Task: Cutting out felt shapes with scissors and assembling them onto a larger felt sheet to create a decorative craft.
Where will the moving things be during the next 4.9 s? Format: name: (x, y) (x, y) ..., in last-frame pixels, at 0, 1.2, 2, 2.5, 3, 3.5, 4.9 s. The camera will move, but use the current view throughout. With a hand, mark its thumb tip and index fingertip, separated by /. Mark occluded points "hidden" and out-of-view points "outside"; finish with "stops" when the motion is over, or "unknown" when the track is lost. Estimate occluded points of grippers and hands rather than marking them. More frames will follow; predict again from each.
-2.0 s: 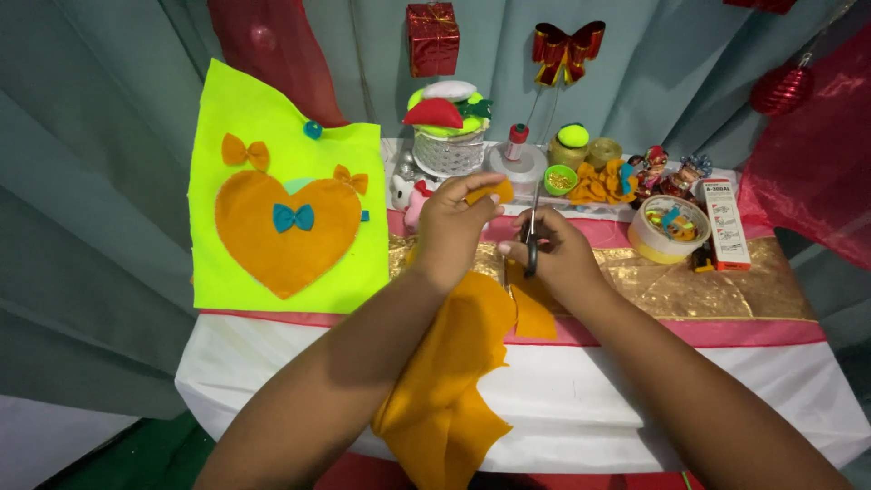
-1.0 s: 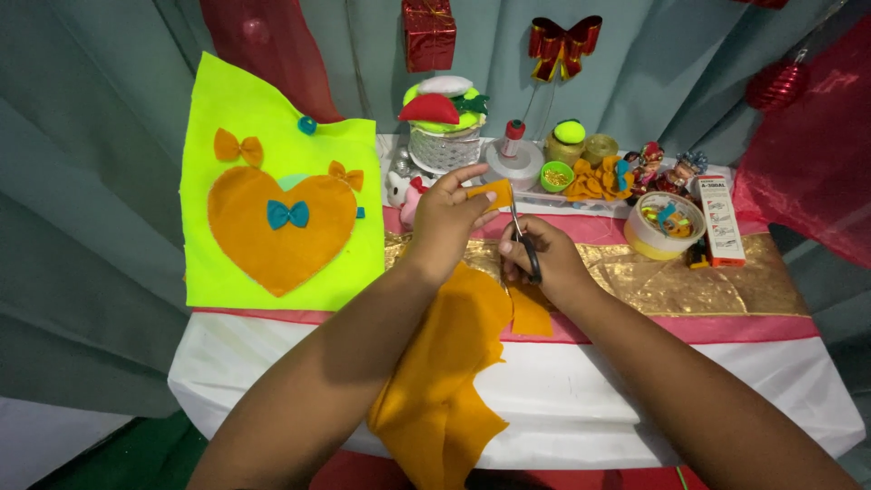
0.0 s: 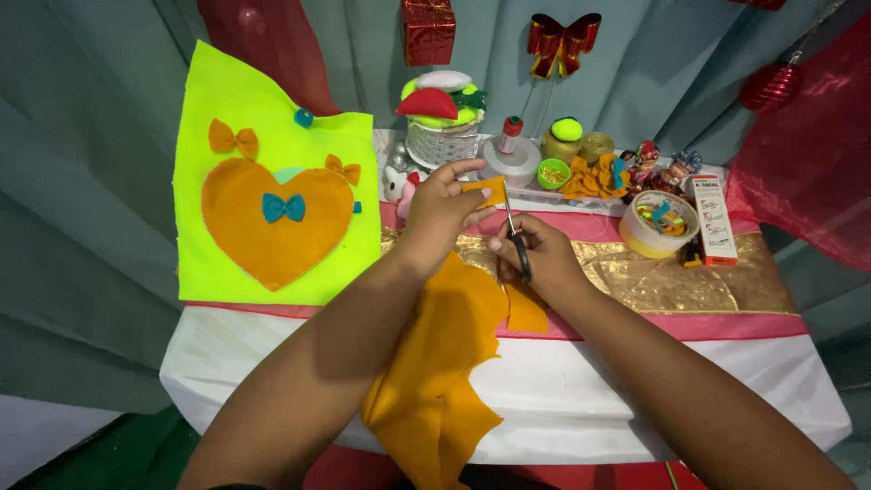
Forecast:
black-handled scissors: (513, 233) (514, 234) (517, 236) (544, 222) (579, 197) (602, 187) (554, 212)
small orange felt rectangle: (485, 192) (485, 192) (487, 197) (496, 210) (517, 216) (539, 222) hidden
orange felt heart with blue bow: (276, 222) (276, 222) (276, 222) (276, 222) (276, 222) (294, 191) (506, 229)
left hand: (490, 192)/(483, 161) (489, 194)/(486, 164) (492, 199)/(489, 166) (500, 212)/(503, 178) (363, 201)/(347, 159) (266, 161)/(265, 156) (524, 230)/(489, 187)
right hand: (489, 244)/(495, 239) (488, 245)/(495, 239) (488, 248)/(509, 194) (513, 226)/(528, 189) (541, 209)/(558, 194) (564, 201)/(581, 181) (530, 205)/(545, 189)

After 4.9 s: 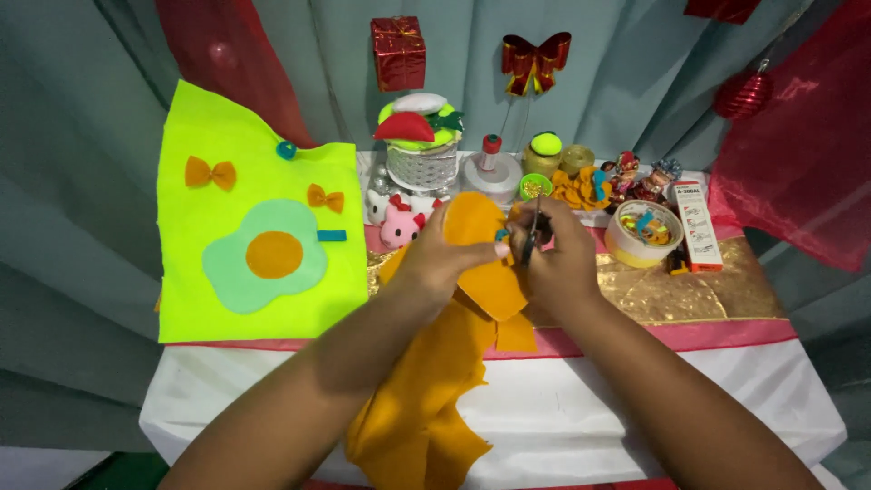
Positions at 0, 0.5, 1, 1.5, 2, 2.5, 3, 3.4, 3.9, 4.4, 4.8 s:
black-handled scissors: (532, 231) (565, 215) (555, 221) (551, 223) (553, 220) (562, 217) (575, 213) (508, 252) (502, 255) stops
small orange felt rectangle: hidden (499, 225) (501, 230) (499, 235) (499, 236) (506, 229) (508, 214) (465, 197) (472, 204) stops
orange felt heart with blue bow: (483, 253) (475, 228) (479, 229) (478, 233) (476, 236) (291, 216) (287, 223) stops
left hand: (501, 252)/(466, 209) (477, 237)/(442, 187) (467, 217)/(450, 188) (465, 220)/(450, 190) (466, 218)/(452, 191) (269, 198)/(202, 146) (524, 216)/(516, 204) (474, 204)/(462, 177) (481, 209)/(461, 174) stops
right hand: (508, 225)/(521, 209) (526, 218)/(552, 190) (515, 230)/(539, 208) (513, 235)/(536, 213) (515, 234)/(538, 211) (523, 230)/(545, 208) (529, 223)/(551, 204) (482, 260)/(492, 246) (474, 263)/(485, 250) stops

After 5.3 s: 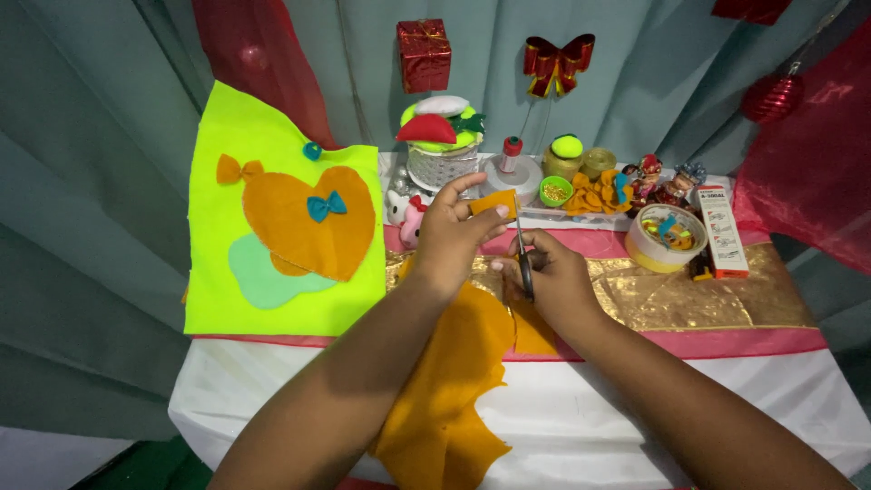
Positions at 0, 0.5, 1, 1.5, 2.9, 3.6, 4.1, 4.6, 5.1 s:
black-handled scissors: (523, 252) (527, 251) (525, 249) (539, 238) (565, 281) (578, 274) (595, 217) (533, 226) (724, 190)
small orange felt rectangle: (494, 204) (498, 210) (497, 211) (493, 206) (495, 229) (495, 229) (496, 225) (501, 235) (499, 233)
left hand: (504, 210)/(482, 174) (509, 218)/(486, 181) (508, 219)/(485, 182) (499, 213)/(484, 181) (495, 227)/(503, 211) (490, 225)/(502, 208) (489, 220)/(504, 202) (493, 226)/(509, 211) (491, 222)/(510, 210)
right hand: (495, 264)/(509, 254) (498, 261)/(518, 231) (500, 262)/(524, 206) (520, 254)/(531, 200) (537, 295)/(535, 250) (548, 271)/(551, 234) (580, 235)/(575, 204) (537, 246)/(537, 224) (714, 204)/(712, 186)

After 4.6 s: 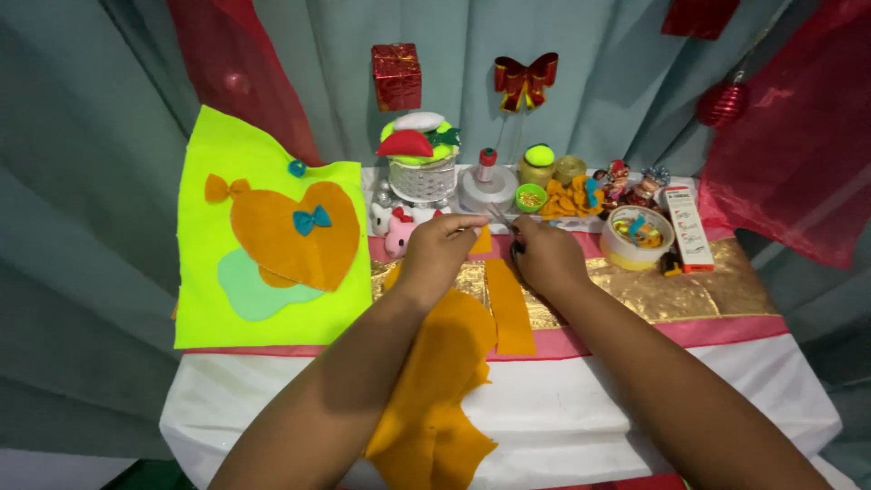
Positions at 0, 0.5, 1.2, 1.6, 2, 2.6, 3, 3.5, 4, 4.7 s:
black-handled scissors: (512, 231) (682, 190) (517, 284) (511, 294) stops
left hand: (473, 232)/(487, 217) (470, 228)/(487, 217) (460, 233)/(476, 221) (472, 238)/(491, 229) (476, 242)/(491, 229) (489, 248)/(501, 235) (499, 248)/(512, 237) (486, 238)/(495, 230) (485, 231)/(491, 225) (474, 221)/(483, 219)
right hand: (518, 251)/(517, 230) (678, 204)/(675, 187) (525, 309)/(509, 251) (527, 287)/(519, 275) (591, 253)/(590, 252) (544, 240)/(531, 235) (515, 253)/(509, 247) (504, 272)/(498, 260) (510, 263)/(500, 245) (601, 195)/(599, 190)

